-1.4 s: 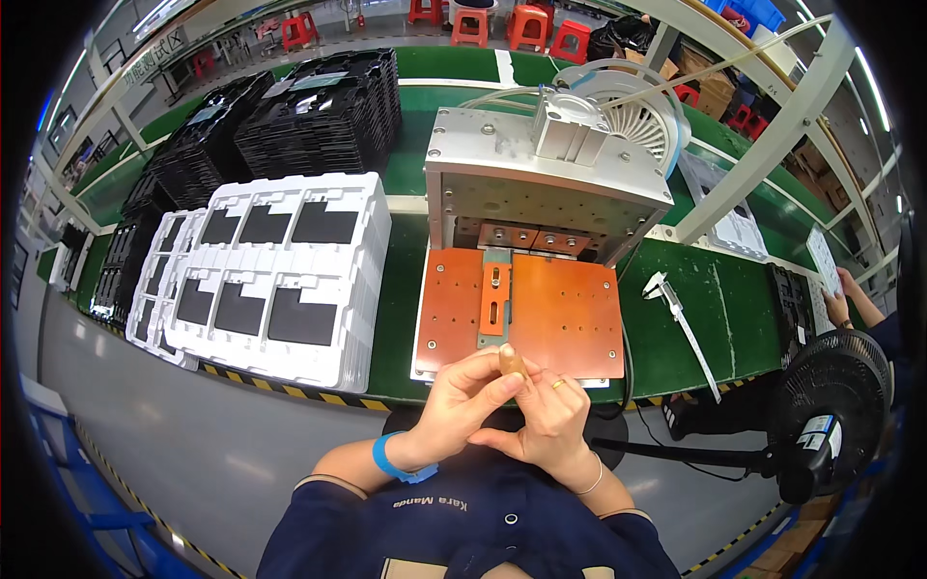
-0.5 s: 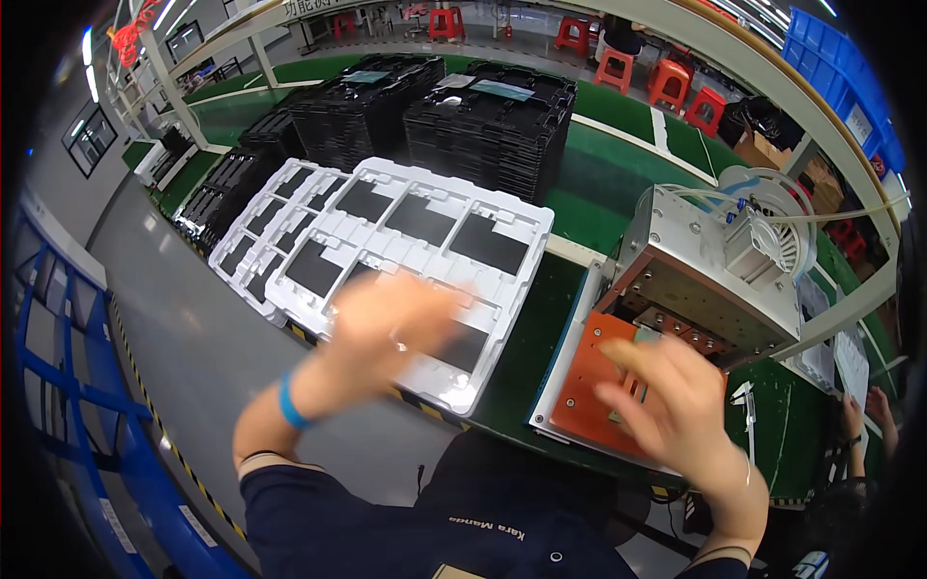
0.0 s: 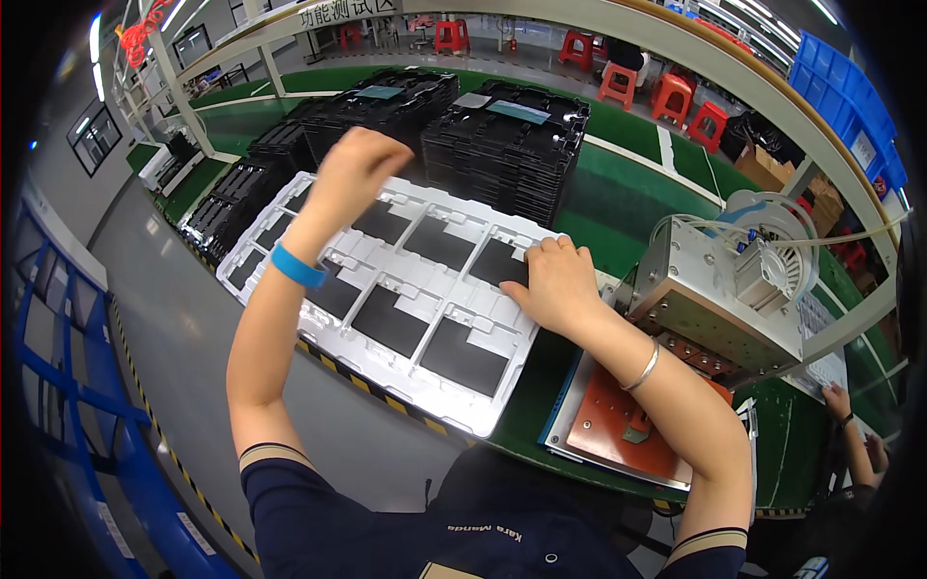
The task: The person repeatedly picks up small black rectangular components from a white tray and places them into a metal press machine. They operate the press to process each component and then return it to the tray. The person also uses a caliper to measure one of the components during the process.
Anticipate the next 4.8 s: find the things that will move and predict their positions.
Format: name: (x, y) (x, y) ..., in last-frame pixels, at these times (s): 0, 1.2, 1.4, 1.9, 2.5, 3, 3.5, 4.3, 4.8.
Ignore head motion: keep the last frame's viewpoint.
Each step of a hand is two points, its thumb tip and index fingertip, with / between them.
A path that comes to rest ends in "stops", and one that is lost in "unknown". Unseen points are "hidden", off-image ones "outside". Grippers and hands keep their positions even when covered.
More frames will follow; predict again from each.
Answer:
black rectangular component: (501, 263) (673, 428) (669, 424) (666, 425) (669, 425) (676, 395) (667, 414) (673, 409) (669, 415)
black rectangular component: (381, 221) (419, 254) (440, 281) (447, 274) stops
left hand: (400, 160)/(403, 154) (449, 206)/(417, 222) (468, 238)/(443, 245) (593, 491)/(642, 440) (596, 497)/(640, 442) (610, 471)/(647, 421) (602, 476)/(641, 433) (618, 463)/(661, 413) (600, 475)/(639, 434)
right hand: (505, 289)/(534, 264) (676, 430)/(682, 417) (669, 420)/(676, 403) (662, 422)/(668, 392) (655, 470)/(674, 437) (667, 438)/(680, 409) (663, 447)/(677, 415) stops

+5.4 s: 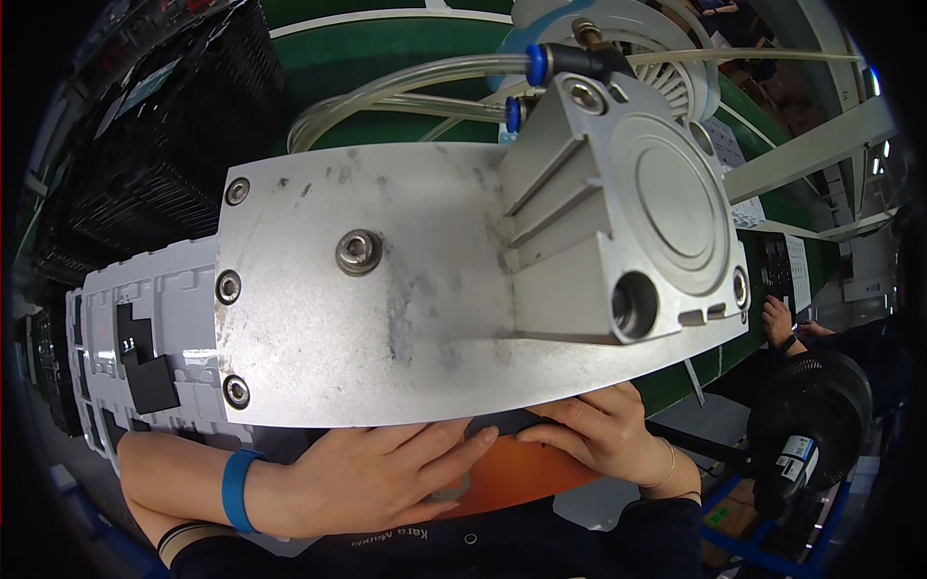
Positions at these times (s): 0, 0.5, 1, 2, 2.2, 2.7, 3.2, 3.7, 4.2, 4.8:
black rectangular component: (501, 421) (504, 421) (513, 438) (102, 340) stops
black rectangular component: (152, 385) (152, 385) (152, 385) (152, 385) (153, 385) (148, 365) (470, 537) (546, 425) (548, 448) (568, 464)
left hand: (451, 510)/(478, 442) (452, 508)/(479, 443) (465, 508)/(479, 437) (120, 357)/(104, 326) (167, 404)/(151, 365) (152, 383)/(145, 340) (426, 534)/(470, 496) (498, 439)/(542, 398) (503, 431)/(554, 395) (531, 452)/(576, 423)
right hand: (524, 439)/(525, 400) (522, 439)/(525, 397) (544, 444)/(560, 416) unknown

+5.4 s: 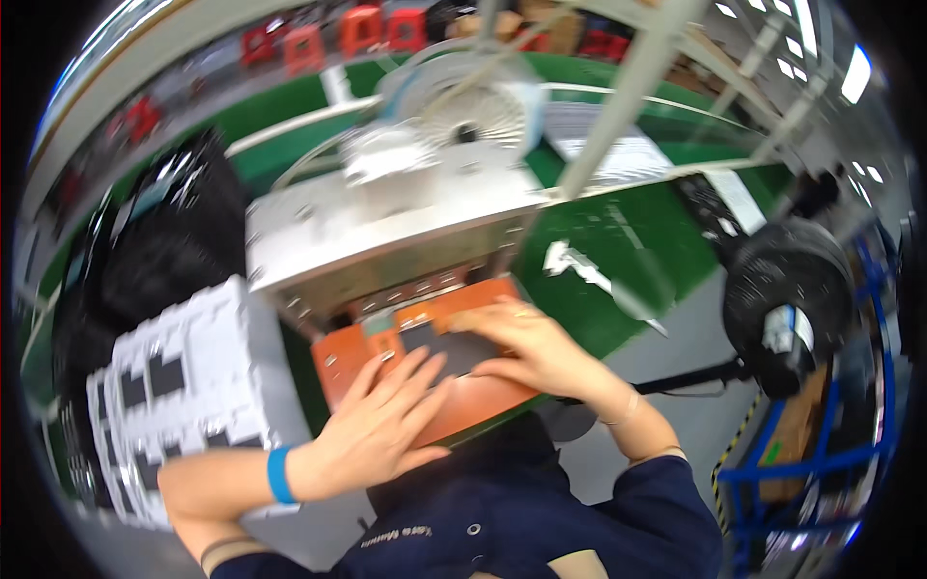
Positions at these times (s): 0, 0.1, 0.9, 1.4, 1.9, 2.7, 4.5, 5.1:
black rectangular component: (452, 349) (449, 352) (440, 360) (447, 361) (442, 347) (459, 362) (208, 360) (208, 360)
black rectangular component: (167, 376) (167, 376) (167, 376) (167, 376) (167, 376) (167, 376) (177, 377) (298, 378)
right hand: (477, 378)/(452, 326) (470, 376)/(449, 332) (444, 348)/(413, 326) (475, 393)/(459, 355) (466, 373)/(447, 339) (465, 378)/(450, 341) unknown

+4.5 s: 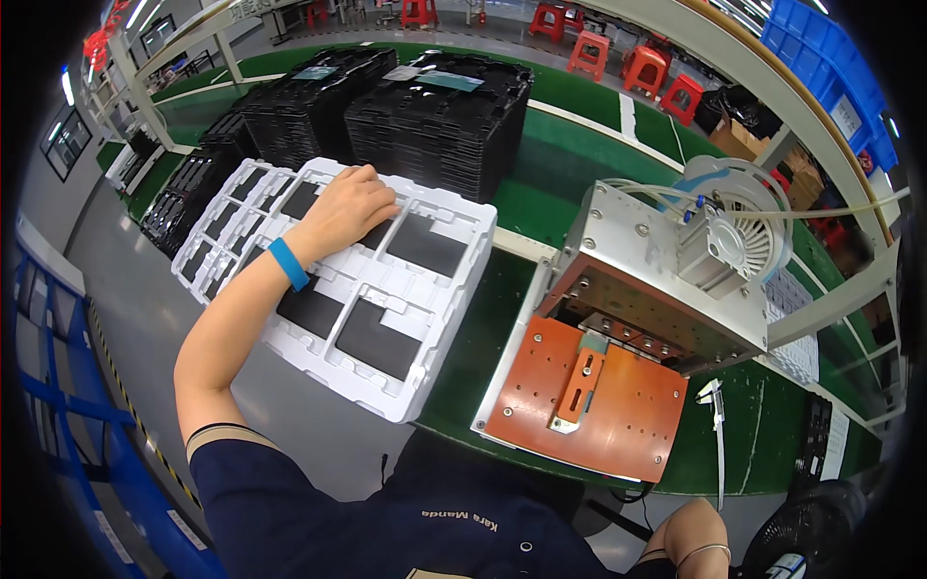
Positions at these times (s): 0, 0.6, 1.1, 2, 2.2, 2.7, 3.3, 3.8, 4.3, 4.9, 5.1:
black rectangular component: (369, 227) (503, 329) (635, 426) (616, 409) (607, 410) (610, 407) (607, 412) (611, 402) (614, 397) (616, 422) (615, 424)
left hand: (395, 210)/(387, 205) (528, 402)/(486, 364) (627, 428)/(639, 407) (545, 483)/(590, 427) stops

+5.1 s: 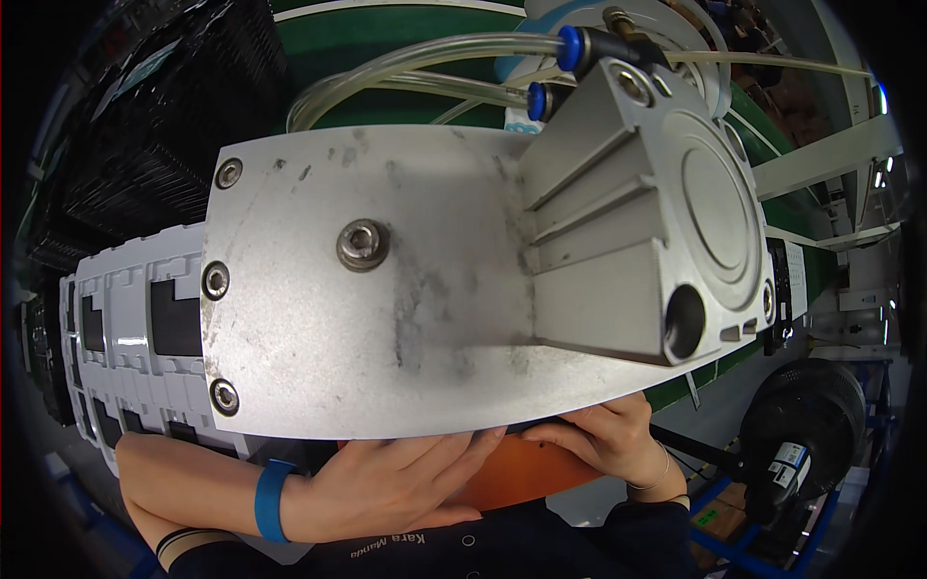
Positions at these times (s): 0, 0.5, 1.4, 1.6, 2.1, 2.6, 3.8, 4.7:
black rectangular component: (527, 427) (528, 424) (524, 433) (521, 412) (534, 442) (129, 305) (127, 323) (127, 323)
black rectangular component: (132, 421) (132, 421) (132, 421) (132, 421) (132, 421) (132, 421) (576, 431) (497, 441)
left hand: (469, 516)/(486, 433) (470, 512)/(487, 431) (469, 515)/(485, 433) (474, 513)/(486, 428) (496, 522)/(470, 473) (111, 305)/(110, 279) (583, 398)/(588, 381) (147, 353)/(113, 308)
right hand: (527, 441)/(538, 398) (527, 441)/(538, 397) (526, 441)/(538, 401) (529, 435)/(535, 400) (543, 483)/(585, 444) (419, 537)/(393, 501) (604, 438)/(637, 413) (496, 407)/(491, 394)

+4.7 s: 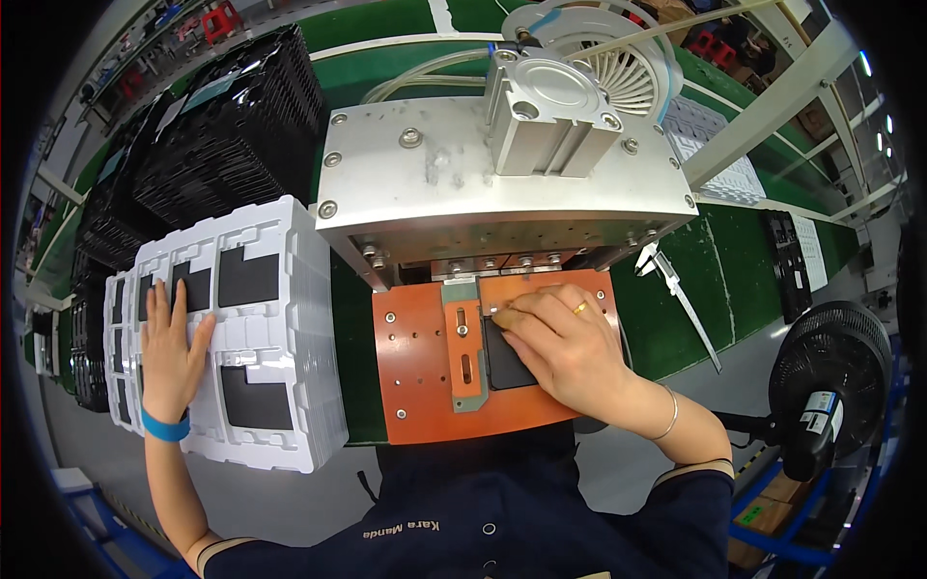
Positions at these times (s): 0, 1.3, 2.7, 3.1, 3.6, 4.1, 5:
black rectangular component: (514, 356) (516, 314) (530, 350) (525, 342) (539, 323) (487, 411) (475, 344)
digital caliper: (678, 294) (678, 294) (678, 294) (678, 294) (678, 294) (678, 294) (640, 338)
left hand: (204, 321)/(174, 284) (483, 450)/(498, 356) (479, 448)/(500, 370) (484, 445)/(499, 367) (477, 430)/(505, 354) (467, 458)/(474, 457) (497, 375)/(500, 361)
right hand: (514, 336)/(507, 318) (538, 358)/(536, 322) (539, 368)/(548, 331) (541, 367)/(539, 326) (549, 360)/(549, 320) (604, 334)/(609, 307) (630, 363)/(658, 318)

